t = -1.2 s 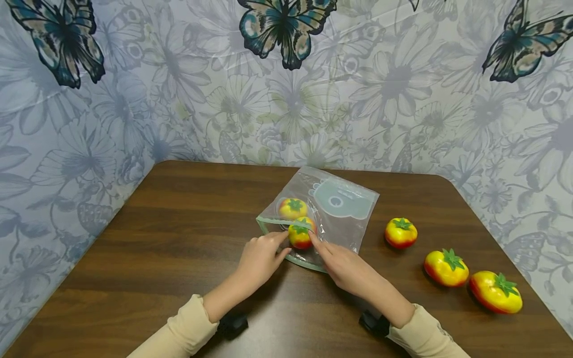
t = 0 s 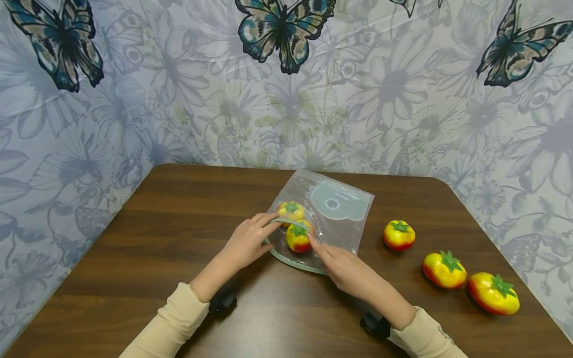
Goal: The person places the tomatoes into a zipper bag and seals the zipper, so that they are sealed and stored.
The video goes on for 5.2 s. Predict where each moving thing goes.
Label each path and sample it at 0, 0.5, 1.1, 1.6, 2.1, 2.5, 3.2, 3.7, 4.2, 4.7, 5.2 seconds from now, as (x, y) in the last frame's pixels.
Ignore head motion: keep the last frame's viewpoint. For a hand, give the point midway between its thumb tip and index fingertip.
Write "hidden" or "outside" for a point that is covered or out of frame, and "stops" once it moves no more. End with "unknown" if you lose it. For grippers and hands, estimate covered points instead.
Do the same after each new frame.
clear zipper bag: (318, 220) (311, 222) (306, 223) (300, 226) stops
yellow-red tomato: (291, 213) (284, 217) (280, 219) (275, 224) stops
yellow-red tomato: (398, 236) (398, 236) (398, 236) (398, 236) (398, 236) (398, 236) (398, 235) (396, 234) (394, 233) (393, 232) (385, 233)
left hand: (278, 236) (274, 240) (279, 243) (281, 248) (285, 247) stops
right hand: (316, 255) (319, 257) (322, 253) (322, 252) (350, 233) (391, 220) (403, 231) (400, 233) (397, 233) (396, 232) (389, 232)

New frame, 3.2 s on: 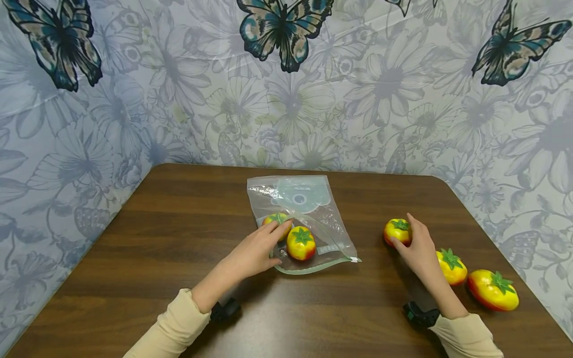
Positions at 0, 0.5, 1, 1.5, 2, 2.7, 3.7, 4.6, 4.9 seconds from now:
yellow-red tomato: (397, 233) (396, 232) (394, 231) (393, 230) (385, 231) (366, 231) (313, 264) stops
right hand: (402, 228) (399, 230) (397, 230) (396, 229) (389, 229) (367, 233) (313, 266) (317, 263) (320, 269)

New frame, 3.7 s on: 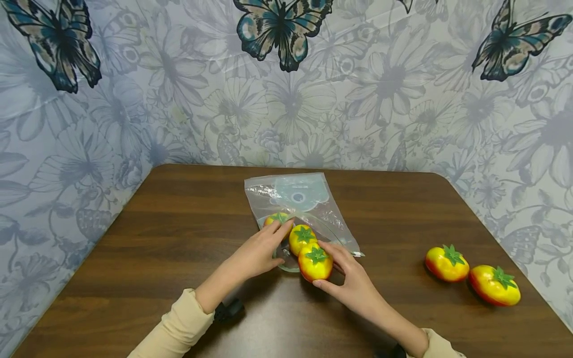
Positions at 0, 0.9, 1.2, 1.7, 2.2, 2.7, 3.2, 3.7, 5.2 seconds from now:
yellow-red tomato: (303, 239) (301, 232) (301, 232) (302, 231) (300, 226) (299, 220) (299, 220) (299, 216) (299, 214)
yellow-red tomato: (315, 263) (315, 259) (314, 261) (310, 260) (309, 255) (308, 249) (308, 249) (304, 244) (302, 243)
right hand: (315, 264) (318, 262) (322, 267) (319, 265) (318, 260) (319, 256) (318, 268) (314, 268) (340, 253)

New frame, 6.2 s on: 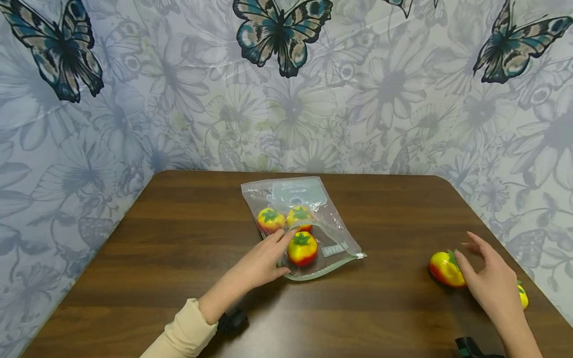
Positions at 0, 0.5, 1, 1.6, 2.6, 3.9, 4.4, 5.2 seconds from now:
yellow-red tomato: (449, 268) (449, 267) (446, 266) (438, 264) (433, 264) (396, 258) (373, 264) (333, 269)
right hand: (466, 244) (453, 256) (451, 260) (438, 260) (434, 263) (394, 256) (368, 262) (329, 269)

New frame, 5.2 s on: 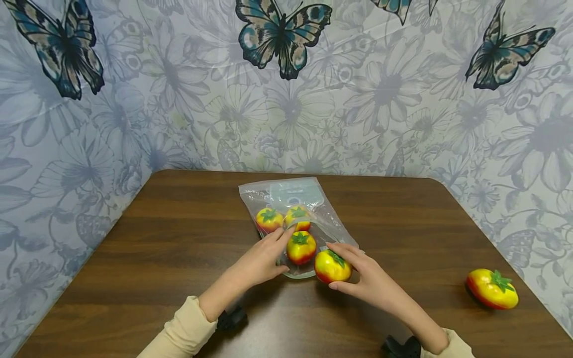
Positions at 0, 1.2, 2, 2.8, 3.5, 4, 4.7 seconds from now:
yellow-red tomato: (302, 248) (302, 248) (299, 245) (296, 241) (296, 242) (289, 239) (287, 238)
yellow-red tomato: (333, 266) (325, 262) (324, 259) (323, 248) (323, 248) (317, 241) (315, 237)
right hand: (328, 267) (322, 262) (330, 262) (331, 254) (334, 260) (332, 253) (327, 258)

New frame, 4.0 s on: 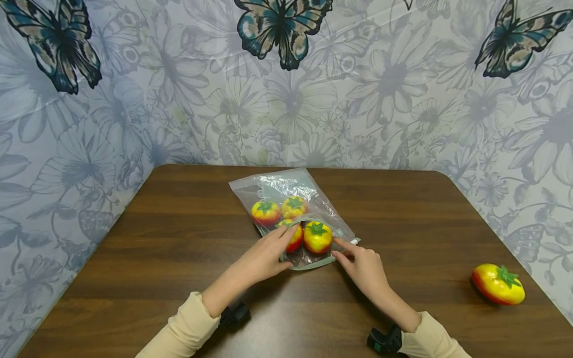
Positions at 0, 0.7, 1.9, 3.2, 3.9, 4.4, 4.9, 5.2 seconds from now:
yellow-red tomato: (318, 237) (316, 233) (314, 226) stops
right hand: (333, 248) (329, 254) (333, 253) (471, 239) (507, 264) (510, 273) (502, 280) (496, 275)

